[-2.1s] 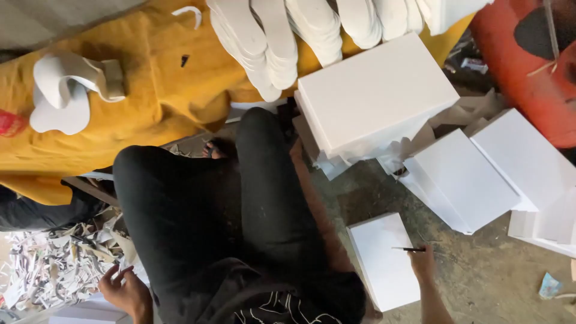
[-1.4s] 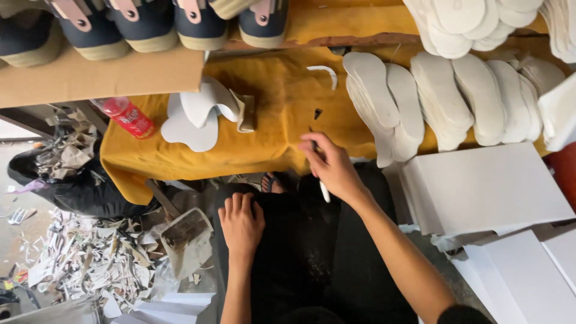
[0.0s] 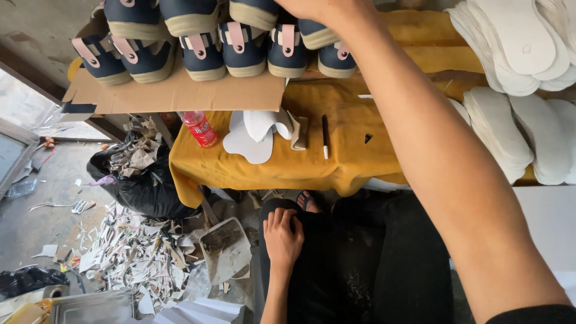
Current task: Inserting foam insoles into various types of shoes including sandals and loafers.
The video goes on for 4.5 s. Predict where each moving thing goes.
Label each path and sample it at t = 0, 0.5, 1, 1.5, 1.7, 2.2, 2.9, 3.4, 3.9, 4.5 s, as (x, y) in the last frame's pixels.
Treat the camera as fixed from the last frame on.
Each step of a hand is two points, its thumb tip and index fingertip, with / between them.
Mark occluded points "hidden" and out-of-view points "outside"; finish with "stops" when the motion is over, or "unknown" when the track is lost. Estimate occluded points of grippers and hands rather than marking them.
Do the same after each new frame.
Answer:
beige and pink sandal with navy heel: hidden (429, 115) (379, 147) (368, 187) (349, 234) (357, 254) (350, 266) (347, 259) (336, 261) (343, 251)
beige and pink sandal with navy heel: hidden (492, 70) (416, 134) (403, 141) stops
left hand: (293, 219)/(295, 215) (295, 223)/(296, 219) (299, 224)/(298, 218) (315, 206)/(327, 200) (310, 205)/(334, 194) (330, 232)/(341, 219) (308, 232)/(342, 224) (302, 226)/(338, 212) (299, 224)/(333, 212) (302, 226)/(339, 212)

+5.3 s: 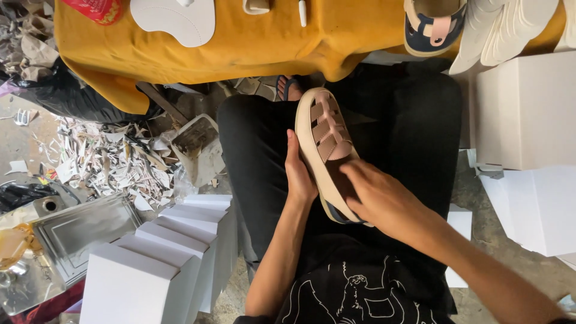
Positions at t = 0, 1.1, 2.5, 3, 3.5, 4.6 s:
beige and pink sandal with navy heel: (329, 157) (314, 151) (321, 155) (325, 149) (330, 142) (340, 161)
tan and white foam insole: hidden (416, 178) outside outside hidden hidden
left hand: (290, 125)/(321, 120) (267, 136)/(292, 117) (278, 132)/(294, 121) unknown
right hand: (350, 198)/(344, 170) (456, 185)/(442, 170) outside outside outside (459, 26)/(464, 13)

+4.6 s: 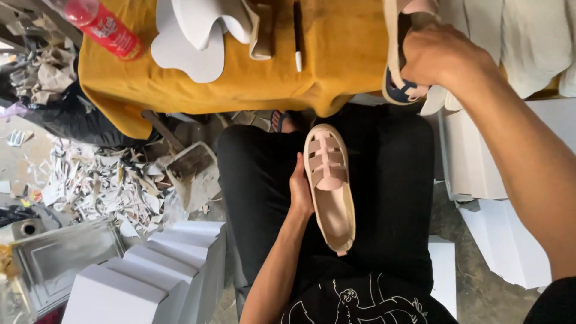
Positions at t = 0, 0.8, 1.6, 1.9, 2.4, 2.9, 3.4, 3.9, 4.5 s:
beige and pink sandal with navy heel: (329, 187) (334, 194) (337, 196) (336, 195) (336, 194) (366, 156) (367, 134) (342, 171) (343, 172)
beige and pink sandal with navy heel: (407, 36) (407, 36) (407, 36) (407, 36) (389, 52) (369, 31) stops
tan and white foam insole: hidden hidden hidden (411, 28) (415, 21) (403, 19) (456, 72) outside outside
left hand: (301, 153)/(329, 152) (302, 160)/(328, 157) (303, 161)/(331, 159) (303, 160)/(330, 159) (303, 159)/(329, 156) (330, 116)/(376, 111) (327, 98)/(378, 90) (316, 131)/(350, 132) (318, 132)/(350, 132)
right hand: (423, 79)/(427, 70) (389, 62)/(396, 54) (391, 55)/(429, 50) (426, 26)/(425, 33) outside (409, 8)/(406, 9) (486, 84)/(482, 80) outside outside

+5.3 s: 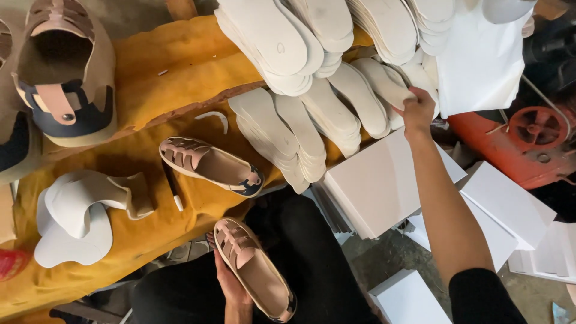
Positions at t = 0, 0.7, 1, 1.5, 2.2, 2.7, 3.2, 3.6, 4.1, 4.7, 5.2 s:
beige and pink sandal with navy heel: (254, 268) (254, 271) (250, 272) (254, 269) (253, 270) (253, 271) (258, 268) (259, 266) (260, 267) (241, 276) (240, 278)
beige and pink sandal with navy heel: (212, 166) (212, 166) (212, 166) (212, 166) (212, 166) (212, 166) (212, 166) (212, 166) (212, 166) (232, 172) (261, 211)
tan and white foam insole: hidden hidden hidden hidden hidden (405, 75) (419, 81) (410, 77) (402, 85) stops
tan and white foam insole: (385, 84) (381, 96) (381, 96) hidden hidden hidden hidden hidden hidden hidden hidden
left hand: (216, 248)/(239, 233) (215, 252)/(237, 235) (209, 255)/(231, 237) (212, 252)/(237, 234) (211, 252)/(237, 235) (211, 252)/(237, 234) (217, 250)/(240, 233) (219, 247)/(242, 231) (218, 248)/(243, 231) (191, 256)/(222, 239) (192, 259)/(229, 242)
right hand: (411, 103)/(410, 88) (268, 188)/(266, 166) (377, 113)/(373, 99) (392, 102)/(406, 90) (335, 125)/(337, 110) (412, 95)/(416, 89) (428, 100)/(444, 87) (434, 93)/(434, 88) (414, 99)/(416, 89) (258, 187)/(267, 182) (289, 232)/(283, 219)

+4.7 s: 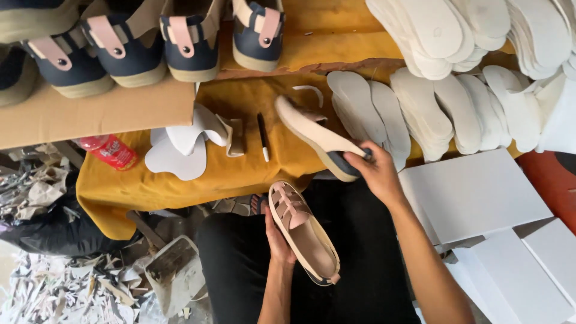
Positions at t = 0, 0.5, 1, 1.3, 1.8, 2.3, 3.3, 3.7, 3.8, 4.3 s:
beige and pink sandal with navy heel: (303, 231) (300, 233) (261, 277) (255, 298) (257, 297) (292, 265) (312, 262) (298, 263) stops
beige and pink sandal with navy heel: (322, 138) (343, 179) (345, 196) (340, 199) (336, 190) (317, 127) (316, 133) stops
left hand: (266, 199)/(294, 195) (264, 203)/(298, 199) (239, 258)/(265, 239) (259, 253)/(263, 269) (244, 259)/(268, 255) (257, 244)/(274, 230) (278, 239)/(302, 229) (262, 239)/(299, 228) stops
right hand: (347, 157)/(354, 155) (368, 203)/(365, 190) (375, 236)/(373, 223) (375, 241)/(373, 233) (367, 230)/(373, 232) (318, 164)/(328, 150) (366, 135)/(362, 127) (358, 112)/(362, 108) (367, 105)/(368, 109) (353, 119)/(356, 109)

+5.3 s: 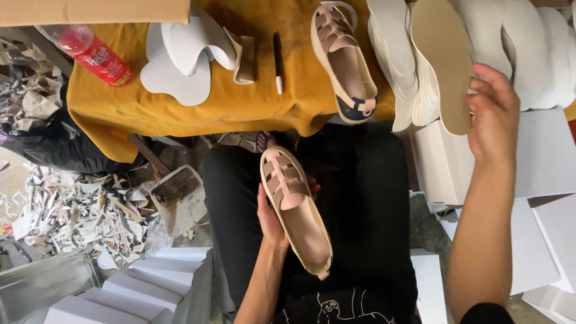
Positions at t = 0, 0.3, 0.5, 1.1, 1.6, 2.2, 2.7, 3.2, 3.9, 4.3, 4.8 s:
beige and pink sandal with navy heel: (295, 210) (296, 209) (296, 208) (294, 207) (295, 206) (287, 203) (278, 196) (288, 199) (295, 204) (298, 204) (291, 197)
tan and white foam insole: (444, 61) (420, 49) (417, 9) (408, 34) (393, 60) (393, 60) (393, 60) (393, 60) (393, 60) hidden hidden
tan and white foam insole: hidden hidden hidden hidden (451, 48) (409, 191) (324, 229) (310, 217) (308, 224) (305, 222) (302, 214)
left hand: (262, 183)/(302, 174) (261, 183)/(299, 171) (261, 183)/(296, 171) (260, 181)/(296, 172) (259, 181)/(293, 169) (249, 180)/(286, 166) (237, 190)/(267, 166) (251, 192)/(279, 172) (255, 190)/(287, 171) (259, 190)/(286, 175) (255, 186)/(288, 168)
right hand: (468, 101)/(469, 70) (436, 73)/(433, 59) (433, 59)/(424, 38) (419, 54)/(402, 43) (470, 50)/(458, 56) (403, 208)/(379, 165) (321, 253)/(334, 207) (297, 230)/(310, 195) (305, 245)/(315, 231) (310, 243)/(316, 223) (307, 229)/(312, 229)

